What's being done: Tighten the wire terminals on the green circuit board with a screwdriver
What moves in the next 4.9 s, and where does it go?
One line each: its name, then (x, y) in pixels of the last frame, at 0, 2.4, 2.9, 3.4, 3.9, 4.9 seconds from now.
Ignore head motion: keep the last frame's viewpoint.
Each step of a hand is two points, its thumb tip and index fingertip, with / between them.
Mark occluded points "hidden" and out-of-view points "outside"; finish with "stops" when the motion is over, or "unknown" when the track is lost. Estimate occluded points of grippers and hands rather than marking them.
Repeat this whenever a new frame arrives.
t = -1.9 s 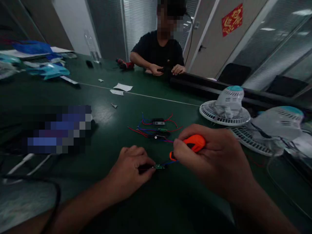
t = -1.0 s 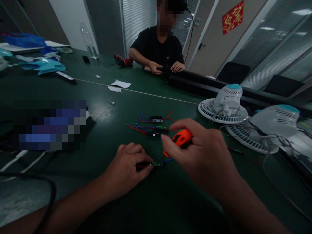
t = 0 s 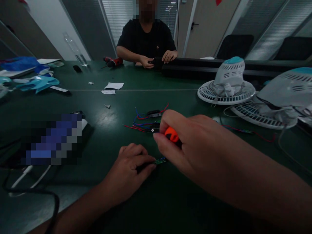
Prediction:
orange and black screwdriver: (171, 137) (159, 136) (159, 136) (160, 135) (164, 137) (160, 135)
right hand: (159, 137)/(163, 141) (153, 134)/(150, 139) unknown

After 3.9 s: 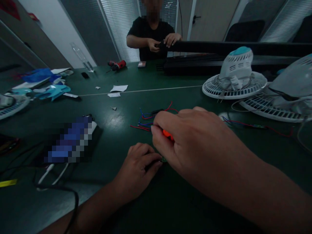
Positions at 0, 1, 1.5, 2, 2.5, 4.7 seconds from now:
orange and black screwdriver: (167, 135) (163, 133) (161, 136) (160, 135) (160, 131) (163, 132)
right hand: (159, 129)/(161, 139) (160, 128)/(156, 135) (137, 133)/(156, 139) (154, 133)/(151, 124) (145, 130)/(163, 140) (164, 141)/(156, 137)

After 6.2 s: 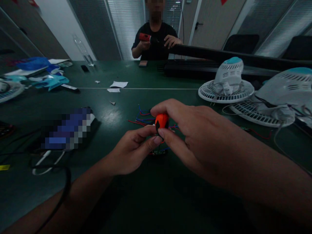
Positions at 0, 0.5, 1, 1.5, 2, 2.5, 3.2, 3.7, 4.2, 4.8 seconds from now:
left hand: (164, 139)/(169, 138) (161, 141)/(166, 138) (162, 141)/(163, 138) (166, 144)/(163, 138) (162, 143)/(170, 137) (161, 142)/(163, 145) (167, 146)/(167, 136) (163, 143)/(168, 138) unknown
right hand: (171, 133)/(154, 118) (158, 132)/(151, 123) (147, 123)/(152, 122) (166, 120)/(158, 119) (170, 126)/(159, 123) (145, 125)/(152, 115) (158, 118)/(156, 124) (159, 121)/(157, 129) (145, 124)/(152, 120) (159, 120)/(162, 125)

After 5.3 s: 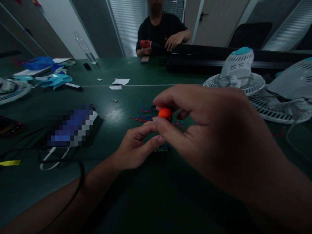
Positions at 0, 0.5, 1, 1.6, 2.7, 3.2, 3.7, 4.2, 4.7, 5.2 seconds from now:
left hand: (164, 142)/(170, 133) (168, 143)/(170, 140) (167, 144)/(171, 131) (167, 142)/(167, 140) (165, 141)/(168, 135) (168, 142)/(164, 139) (163, 139)/(169, 133) (167, 143)/(165, 142) (161, 136)/(169, 133) (166, 140)/(165, 136)
right hand: (162, 117)/(157, 120) (153, 119)/(162, 116) (167, 120)/(158, 121) (149, 115)/(160, 115) (155, 118)/(154, 119) (158, 116)/(158, 111) (161, 118)/(159, 123) (152, 120)/(160, 108) (163, 116)/(165, 123) (153, 117)/(163, 121)

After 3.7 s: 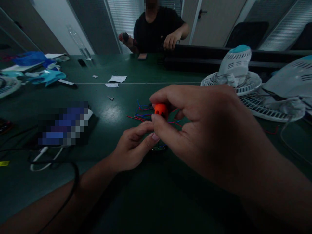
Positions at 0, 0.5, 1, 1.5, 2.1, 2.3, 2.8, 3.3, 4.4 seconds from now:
left hand: (160, 138)/(167, 131) (165, 142)/(162, 141) (158, 134)/(167, 132) (163, 138)/(163, 135) (160, 137)/(166, 131) (159, 136)/(167, 130) (164, 141)/(165, 134) stops
right hand: (158, 116)/(156, 121) (148, 119)/(157, 106) (159, 114)/(162, 121) (149, 115)/(160, 119) (164, 113)/(158, 116) (167, 114)/(159, 119) (149, 118)/(154, 109) (160, 115)/(155, 112) (153, 119)/(153, 117)

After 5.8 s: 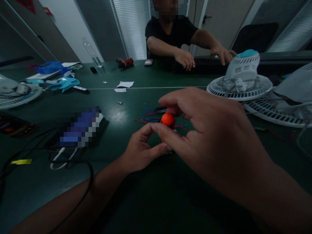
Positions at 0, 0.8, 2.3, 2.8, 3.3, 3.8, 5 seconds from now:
orange and black screwdriver: (168, 122) (162, 120) (176, 127) (186, 121) (185, 147) (189, 156) (185, 162)
small green circuit board with blue wire: (168, 153) (168, 153) (168, 152) (153, 128) (158, 126) (161, 127) (164, 130)
left hand: (172, 147)/(168, 137) (171, 145)/(168, 142) (161, 152)/(164, 151) (153, 133)/(151, 131) (155, 130)/(155, 126) (157, 132)/(158, 126) (159, 135)/(160, 128)
right hand: (161, 124)/(161, 110) (157, 123)/(158, 116) (161, 123)/(165, 121) (181, 115)/(187, 121) (188, 148)/(185, 157) (185, 157)/(185, 161) (179, 161)/(179, 163)

